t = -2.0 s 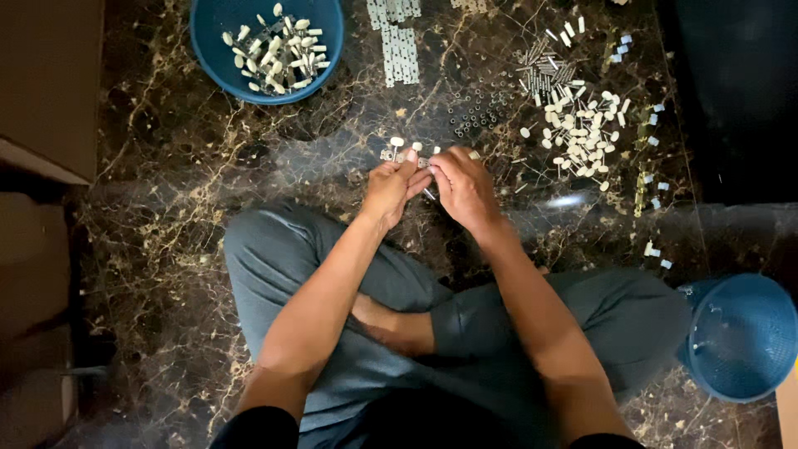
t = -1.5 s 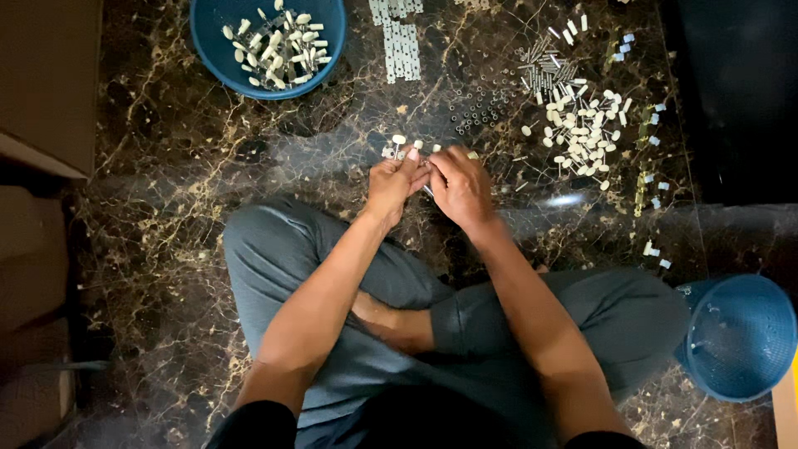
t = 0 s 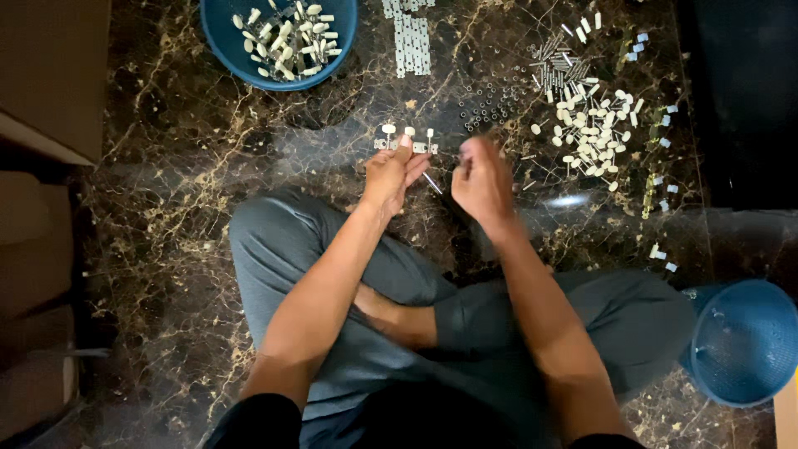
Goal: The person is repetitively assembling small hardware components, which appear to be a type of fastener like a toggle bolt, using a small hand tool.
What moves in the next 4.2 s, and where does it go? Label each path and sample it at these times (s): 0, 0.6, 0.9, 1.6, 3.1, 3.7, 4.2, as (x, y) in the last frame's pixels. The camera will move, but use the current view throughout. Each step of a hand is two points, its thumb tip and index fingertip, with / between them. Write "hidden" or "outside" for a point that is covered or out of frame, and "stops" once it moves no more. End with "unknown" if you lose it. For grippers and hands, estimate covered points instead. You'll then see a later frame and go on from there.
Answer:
black-handled screwdriver: (444, 196) (447, 187) (462, 150) (442, 154) stops
left hand: (405, 134)/(409, 148) (395, 132)/(404, 132) (393, 134)/(394, 134) (398, 132)/(400, 133) (411, 140)/(411, 132) (409, 134)/(408, 125) (404, 135)/(405, 127)
right hand: (465, 161)/(463, 151) (448, 187)/(446, 169) (467, 158)/(452, 142) (454, 167)/(436, 152) (449, 168)/(438, 155) (449, 173)/(454, 156) (451, 165)/(455, 156)

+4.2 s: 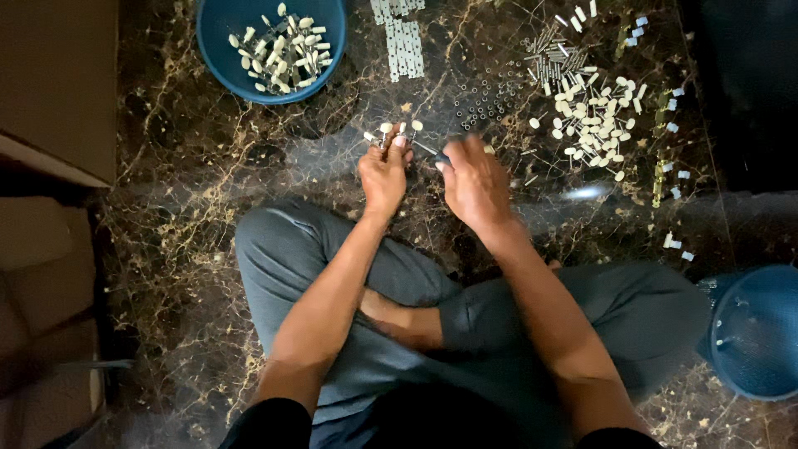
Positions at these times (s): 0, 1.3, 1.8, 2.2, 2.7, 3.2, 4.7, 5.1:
silver tuning peg strip with cream knobs: (393, 137) (395, 136) (395, 136) (398, 136) (397, 135) (396, 134) (414, 148) (407, 141)
black-handled screwdriver: (439, 157) (438, 156) (435, 152) (434, 158) (434, 160) (434, 160) (429, 195) (429, 195)
left hand: (398, 138)/(399, 130) (402, 136)/(403, 128) (402, 134)/(402, 124) (407, 134)/(405, 124) (404, 135)/(408, 124) (402, 136)/(406, 126) (422, 141)/(429, 128) (407, 139)/(410, 141)
right hand: (444, 165)/(448, 155) (441, 163)/(441, 146) (432, 169)/(429, 145) (434, 165)/(428, 159) (435, 161)/(424, 159) (434, 161)/(424, 159) (443, 152)/(440, 146) (433, 143)/(432, 141)

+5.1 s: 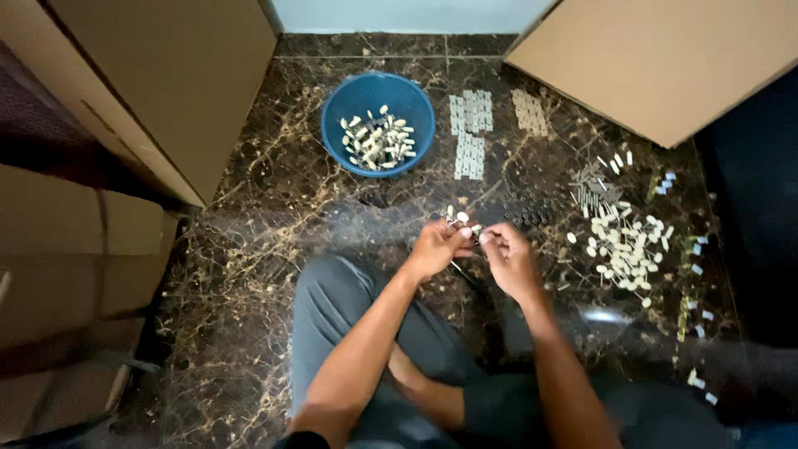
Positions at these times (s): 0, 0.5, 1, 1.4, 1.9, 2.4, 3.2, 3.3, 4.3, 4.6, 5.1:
silver tuning peg strip with cream knobs: (465, 228) (391, 98) (381, 106) hidden hidden hidden hidden hidden hidden hidden hidden
left hand: (466, 227)/(467, 229) (330, 119)/(310, 101) (339, 149)/(315, 121) (335, 147)/(328, 125) (334, 144)/(322, 121) (331, 142)/(329, 121) (338, 145)/(325, 125) (338, 147)/(323, 126) (340, 150)/(325, 132) (336, 143)/(310, 115) (351, 139)/(353, 124)
right hand: (488, 235)/(486, 233) (403, 114)/(406, 111) (388, 115)/(393, 103) (368, 130)/(373, 126) (363, 127)/(367, 130) (343, 130)/(367, 132) (356, 131)/(376, 143) (355, 129)/(374, 142) (366, 100)/(365, 103) (390, 99)/(394, 103) (373, 113)/(371, 114)

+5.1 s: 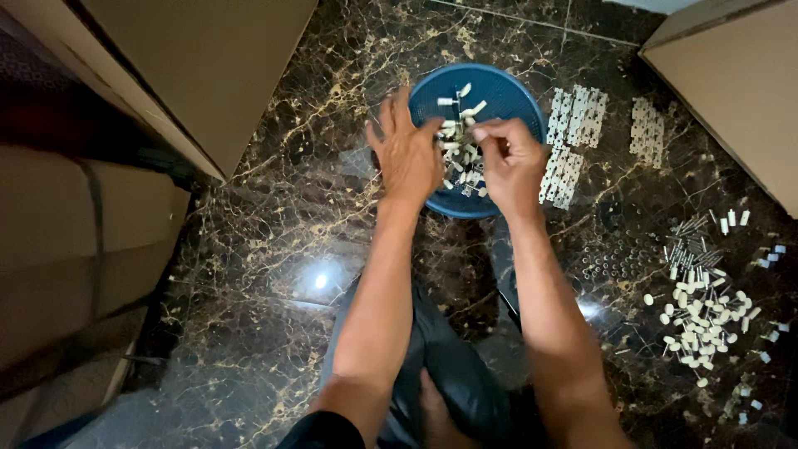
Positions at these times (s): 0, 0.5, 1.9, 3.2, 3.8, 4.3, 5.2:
gold tuning peg strip with pearl knob: (461, 126) (471, 134) (573, 378) (556, 362) (568, 370) (569, 373) (575, 391)
left hand: (434, 148)/(442, 129) (447, 134)/(452, 129) (579, 390)/(585, 357) (544, 374)/(556, 343) (563, 377)/(584, 365) (561, 385)/(583, 373) (565, 379)/(572, 351)
right hand: (479, 130)/(478, 132) (503, 135)/(503, 136) (562, 401)/(554, 393) (581, 363)/(574, 347) (566, 371)/(574, 366) (569, 370)/(571, 366) (587, 408)/(603, 403)

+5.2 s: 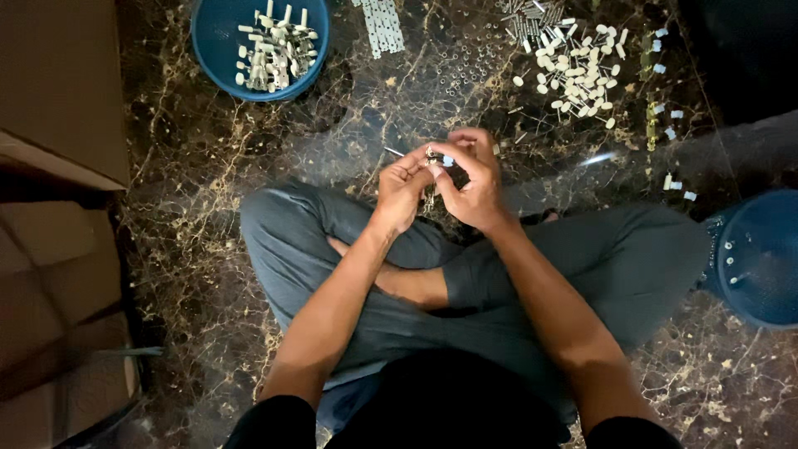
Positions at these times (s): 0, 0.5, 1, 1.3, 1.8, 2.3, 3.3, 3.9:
black-handled screwdriver: (399, 155) (399, 155) (414, 159) (420, 160) (414, 154) (451, 124) (426, 147) (429, 152)
gold tuning peg strip with pearl knob: (434, 165) (426, 156) (391, 144) (396, 144) (395, 138) (381, 132) (394, 131) (398, 135)
left hand: (437, 168)/(432, 143) (428, 162)/(425, 144) (395, 152)/(391, 134) (399, 150)/(398, 134) (400, 146)/(399, 127) (382, 145)/(374, 122) (391, 139)/(383, 115) (394, 143)/(385, 116)
right hand: (434, 164)/(429, 146) (450, 150)/(445, 130) (428, 175)/(424, 165) (420, 167)/(411, 157) (413, 171)/(412, 159) (452, 145)/(453, 125) (432, 163)/(424, 145) (435, 154)/(433, 140)

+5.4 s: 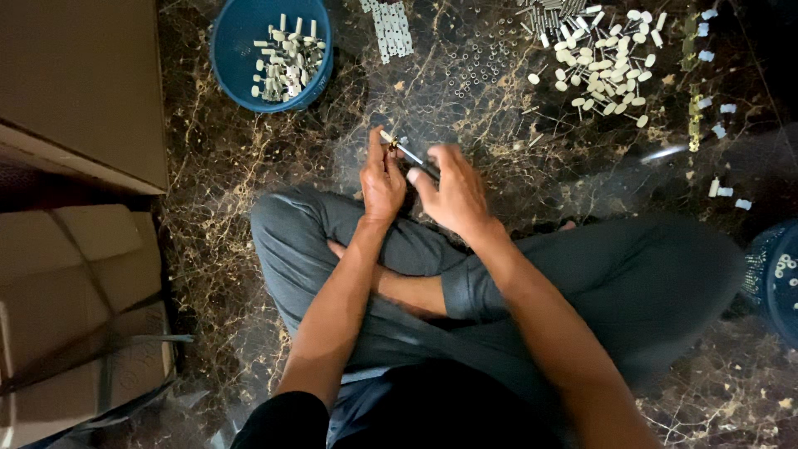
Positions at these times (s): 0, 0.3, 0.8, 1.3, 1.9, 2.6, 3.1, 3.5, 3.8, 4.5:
black-handled screwdriver: (423, 165) (423, 166) (424, 168) (425, 169) (425, 169) (459, 181) (467, 186) stops
gold tuning peg strip with pearl knob: (393, 147) (392, 147) (394, 149) (398, 147) (399, 145) (390, 138) (397, 158) (405, 146) (421, 141) (456, 146)
left hand: (389, 154)/(379, 127) (388, 156)/(379, 130) (389, 157)/(379, 131) (393, 157)/(381, 130) (397, 159)/(385, 134) (396, 149)/(389, 125) (396, 149)/(390, 130) (401, 149)/(409, 146) (424, 148)/(424, 144) (454, 159)/(461, 158)
right hand: (412, 172)/(427, 156) (427, 164)/(435, 177) (413, 173)/(420, 168) (425, 163)/(421, 178) (425, 170)/(420, 173) (455, 191)/(456, 183) (519, 167)/(528, 160) outside outside (724, 132)/(716, 124)

